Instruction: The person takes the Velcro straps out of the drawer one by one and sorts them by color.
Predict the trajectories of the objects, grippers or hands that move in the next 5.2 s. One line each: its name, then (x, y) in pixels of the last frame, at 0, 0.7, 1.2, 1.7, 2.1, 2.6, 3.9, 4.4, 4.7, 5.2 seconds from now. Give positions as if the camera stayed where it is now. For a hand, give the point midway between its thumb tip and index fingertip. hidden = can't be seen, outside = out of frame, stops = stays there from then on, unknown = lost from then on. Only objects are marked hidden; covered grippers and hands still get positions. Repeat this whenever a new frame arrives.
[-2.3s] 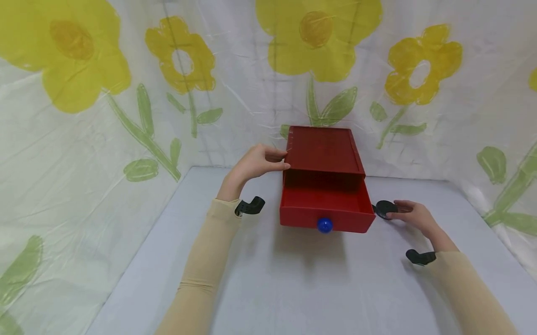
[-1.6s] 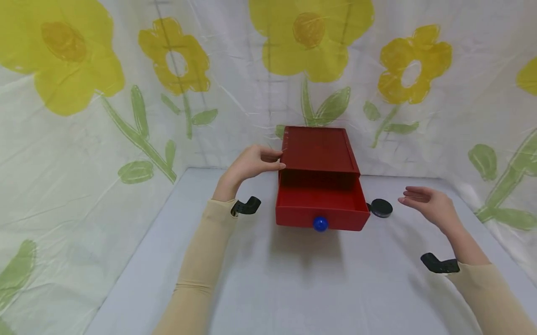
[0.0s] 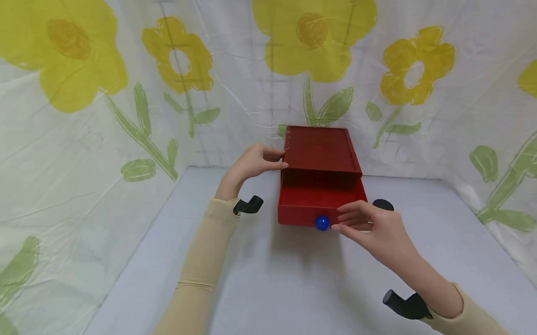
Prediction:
red drawer with blue knob: (323, 207) (323, 207) (323, 205) (322, 201) (322, 195) (321, 189) (320, 180) stops
right hand: (334, 221) (323, 231) (321, 226) (320, 222) (320, 214) (318, 203) (317, 189) (317, 188) (319, 189) (323, 202)

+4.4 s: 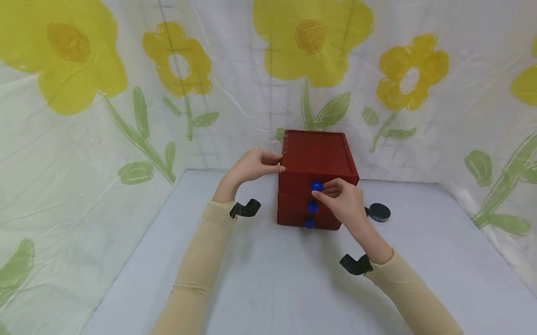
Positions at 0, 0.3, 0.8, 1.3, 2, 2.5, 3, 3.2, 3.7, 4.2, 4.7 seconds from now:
red drawer with blue knob: (314, 204) (314, 204) (314, 204) (314, 204) (314, 204) (313, 204) (314, 208) (315, 208) (315, 212) (315, 216) (316, 219)
right hand: (315, 191) (317, 192) (320, 205) (310, 212) (309, 210) (309, 212) (309, 218) (310, 221) (310, 228) (311, 235) (311, 241)

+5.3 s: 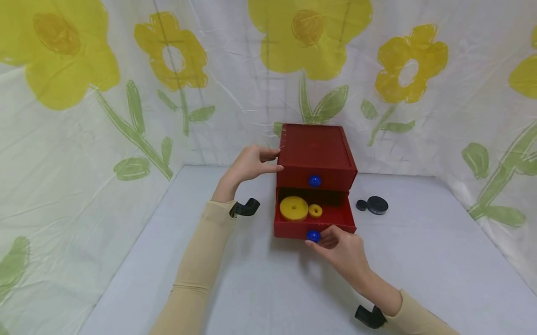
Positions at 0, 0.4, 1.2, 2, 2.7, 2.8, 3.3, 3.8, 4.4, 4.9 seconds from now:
right hand: (310, 242) (310, 245) (317, 236) (318, 205) (308, 209) (308, 208) (309, 211) (309, 213) (310, 211) (316, 207)

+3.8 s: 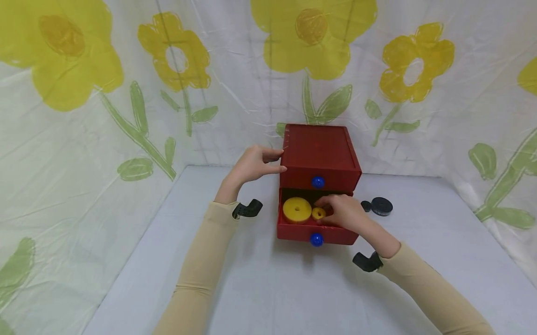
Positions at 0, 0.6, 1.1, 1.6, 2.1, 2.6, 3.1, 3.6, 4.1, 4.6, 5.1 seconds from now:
small yellow Velcro roll: (319, 213) (320, 211) (326, 206) (336, 200) (351, 197) (366, 197) (373, 201) (373, 209) (373, 215) (370, 219) (369, 222)
right hand: (313, 214) (314, 211) (320, 207) (331, 201) (347, 197) (362, 197) (369, 201) (369, 208) (368, 214) (366, 218) (364, 221)

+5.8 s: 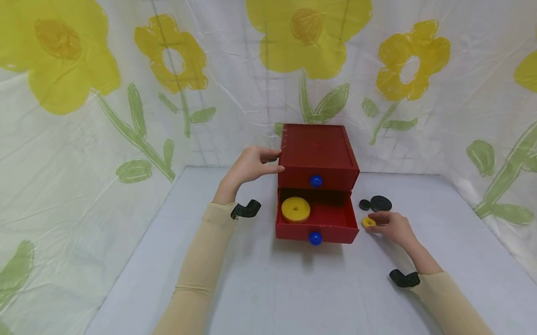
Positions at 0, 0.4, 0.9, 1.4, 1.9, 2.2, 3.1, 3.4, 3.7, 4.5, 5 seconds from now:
right hand: (364, 223) (364, 223) (366, 220) (370, 210) (360, 202) (352, 200) (312, 205) (303, 208) (299, 207) (294, 209) (296, 211)

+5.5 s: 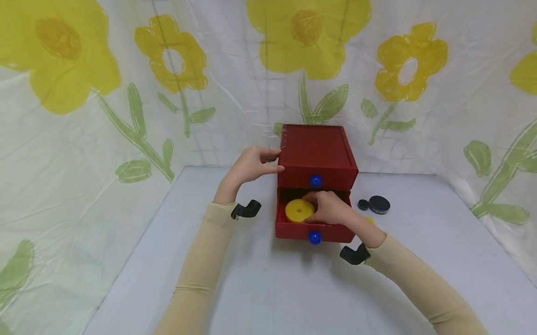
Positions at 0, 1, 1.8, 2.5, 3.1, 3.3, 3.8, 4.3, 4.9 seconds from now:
large yellow Velcro roll: (300, 210) (318, 205) (336, 202) (358, 200) (378, 204) (384, 207) (392, 214) (394, 221) (391, 222)
right hand: (299, 211) (316, 206) (336, 202) (359, 201) (378, 204) (383, 207) (393, 215) (394, 221) (391, 223)

